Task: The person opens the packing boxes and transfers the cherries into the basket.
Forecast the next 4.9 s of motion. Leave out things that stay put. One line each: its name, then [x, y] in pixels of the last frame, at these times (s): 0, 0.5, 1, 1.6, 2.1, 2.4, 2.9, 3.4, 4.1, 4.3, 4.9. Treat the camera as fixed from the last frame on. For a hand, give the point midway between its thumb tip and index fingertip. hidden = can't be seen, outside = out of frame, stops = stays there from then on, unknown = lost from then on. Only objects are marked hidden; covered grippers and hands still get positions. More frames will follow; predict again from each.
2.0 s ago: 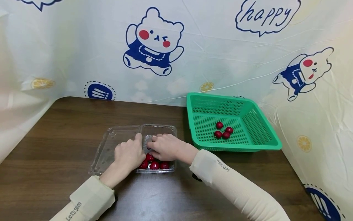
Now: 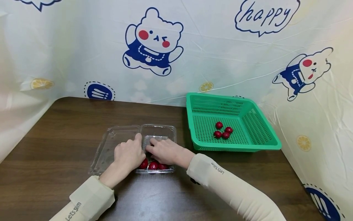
red cherry: hidden hidden hidden [157, 141] [163, 131] [168, 126] [181, 120] [192, 114] [201, 112] [204, 112] [213, 114]
right hand: [146, 154] [147, 151] [147, 150] [149, 142] [155, 133] [159, 129] [172, 122] [183, 117] [191, 114] [195, 115] [204, 116]

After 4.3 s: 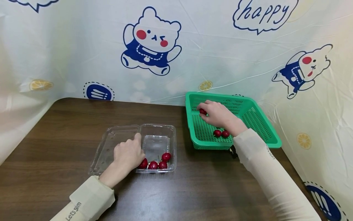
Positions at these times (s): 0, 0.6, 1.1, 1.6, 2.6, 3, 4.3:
red cherry: [203, 111] [212, 113] [219, 115] [222, 120] [222, 123] [221, 127] [221, 130]
right hand: [194, 114] [204, 115] [211, 118] [215, 123] [216, 126] [215, 125] [210, 120]

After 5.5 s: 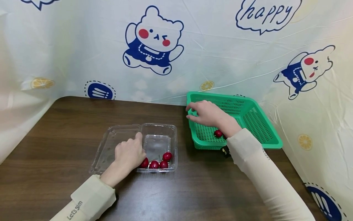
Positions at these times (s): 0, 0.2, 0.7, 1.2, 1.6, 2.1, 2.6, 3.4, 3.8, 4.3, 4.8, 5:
right hand: [182, 115] [178, 116] [168, 127] [161, 138] [158, 148] [159, 156] [160, 156] [156, 154] [156, 153] [156, 151] [157, 150] [158, 147]

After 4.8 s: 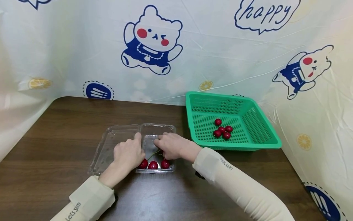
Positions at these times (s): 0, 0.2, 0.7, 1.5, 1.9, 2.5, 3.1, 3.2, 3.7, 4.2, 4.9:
red cherry: hidden hidden hidden [168, 132] [172, 125] [180, 119] [187, 114] [190, 112] [197, 110] [205, 107] [218, 110]
right hand: [156, 150] [157, 148] [156, 144] [161, 134] [165, 128] [172, 121] [179, 117] [181, 115] [188, 112] [197, 110] [210, 112]

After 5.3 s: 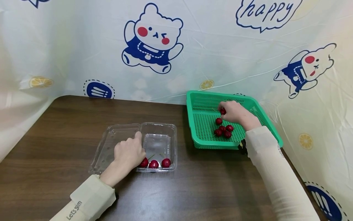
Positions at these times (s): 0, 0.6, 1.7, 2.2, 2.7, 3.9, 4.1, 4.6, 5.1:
red cherry: [223, 111] [230, 116] [231, 121] [230, 123] [227, 128] stops
right hand: [216, 114] [224, 117] [225, 124] [224, 124] [222, 123] [217, 117] [216, 116] [210, 113] [201, 109]

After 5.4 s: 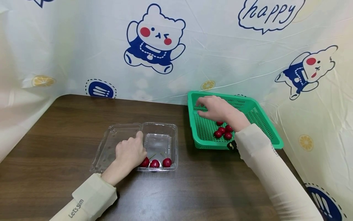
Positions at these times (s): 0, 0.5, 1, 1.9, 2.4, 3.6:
right hand: [192, 110] [176, 122] [160, 138] [150, 160] [150, 164] [150, 160]

